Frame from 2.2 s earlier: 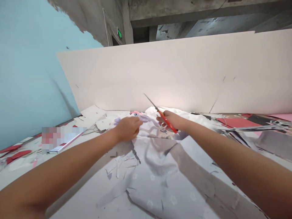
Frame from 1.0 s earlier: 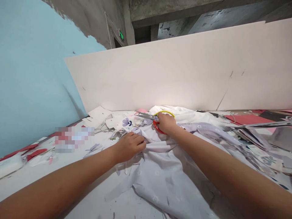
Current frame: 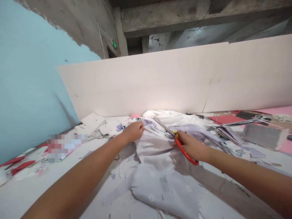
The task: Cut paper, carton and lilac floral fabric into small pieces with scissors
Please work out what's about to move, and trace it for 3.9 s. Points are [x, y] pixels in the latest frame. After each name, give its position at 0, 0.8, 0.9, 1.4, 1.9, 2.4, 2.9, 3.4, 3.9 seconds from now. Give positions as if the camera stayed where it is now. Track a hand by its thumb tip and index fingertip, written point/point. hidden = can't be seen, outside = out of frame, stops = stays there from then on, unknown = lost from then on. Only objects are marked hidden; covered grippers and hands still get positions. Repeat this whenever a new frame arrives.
red and yellow handled scissors: [176, 137] [175, 136] [175, 134] [178, 134] [172, 135] [174, 128] [170, 132] [166, 136] [174, 134]
lilac floral fabric: [165, 161] [165, 161] [166, 160] [167, 159] [165, 154] [165, 141] [164, 133] [167, 135] [167, 134]
left hand: [143, 127]/[141, 131] [142, 133]/[142, 131] [141, 133]/[142, 131] [145, 135]/[143, 136] [146, 136]/[145, 136] [151, 139]/[153, 136] [150, 143]/[152, 143] [156, 161]/[152, 145] [141, 154]/[145, 150]
right hand: [173, 143]/[178, 142] [175, 148]/[179, 135] [174, 147]/[178, 133] [173, 142]/[180, 138] [167, 140]/[175, 137] [167, 132]/[178, 128] unknown

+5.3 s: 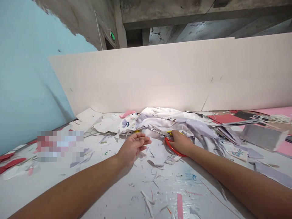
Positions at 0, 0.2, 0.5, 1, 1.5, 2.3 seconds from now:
red and yellow handled scissors: [168, 136] [168, 136] [168, 136] [189, 108] [181, 119] [206, 163]
lilac floral fabric: [170, 129] [169, 128] [169, 127] [162, 130] [161, 131] [168, 130]
left hand: [147, 138]/[144, 136] [148, 141]/[143, 138] [147, 140]/[146, 147] [159, 154]/[160, 159] [158, 150]/[160, 154] [153, 140]/[154, 142]
right hand: [165, 139]/[171, 138] [164, 140]/[171, 138] [164, 140]/[170, 139] [184, 103]/[178, 111] [180, 106]/[176, 129] [193, 142]/[203, 177]

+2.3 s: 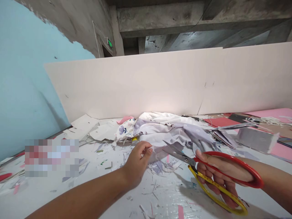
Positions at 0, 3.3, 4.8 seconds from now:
red and yellow handled scissors: [205, 170] hidden [168, 125]
lilac floral fabric: [167, 137] [162, 147] [142, 141]
left hand: [151, 147]/[152, 150] [109, 162]/[123, 144] [169, 163]/[173, 153]

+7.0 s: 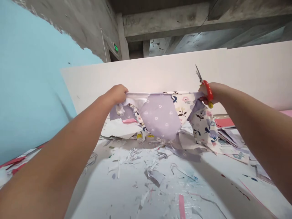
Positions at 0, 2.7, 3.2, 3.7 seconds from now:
red and yellow handled scissors: [204, 87] hidden hidden [192, 100]
lilac floral fabric: [164, 116] [149, 73] [154, 82] [160, 133]
left hand: [123, 98]/[126, 98] [93, 49]/[91, 43] [115, 48]/[88, 26] [135, 108]/[130, 104]

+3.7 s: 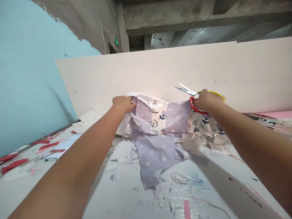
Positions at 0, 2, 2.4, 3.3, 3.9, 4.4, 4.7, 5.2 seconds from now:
red and yellow handled scissors: [198, 97] hidden [191, 159] [182, 166] [181, 169] [178, 169] [178, 171] [178, 174]
lilac floral fabric: [162, 131] [162, 137] [160, 136] [161, 140] [160, 140] [159, 141] stops
left hand: [136, 104]/[131, 99] [145, 163]/[143, 170] [144, 156]/[146, 161] [137, 162]/[138, 166] [152, 205]/[149, 195] [152, 211]/[154, 195] [151, 210]/[151, 198] [150, 210]/[149, 203]

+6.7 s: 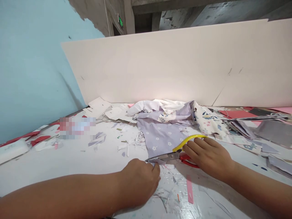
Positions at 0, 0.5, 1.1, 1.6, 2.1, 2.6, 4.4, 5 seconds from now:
red and yellow handled scissors: [181, 154] [190, 137] [195, 135] [194, 140] [191, 142] [190, 142] [209, 129] [204, 128]
small lilac fabric piece: [155, 162] [158, 163] [149, 162] [142, 161] stops
left hand: [154, 181]/[158, 169] [157, 179]/[153, 177] [136, 152]/[140, 157] [169, 139]/[166, 139] [163, 135]/[163, 139] [163, 136]/[162, 139] [137, 125]/[140, 126] [148, 125]/[154, 126]
right hand: [188, 147]/[188, 151] [186, 143]/[195, 134] [194, 137]/[198, 130] [191, 146]/[203, 137] [191, 146]/[200, 139] [189, 146]/[200, 141] [200, 130]/[205, 138] [196, 131]/[197, 135]

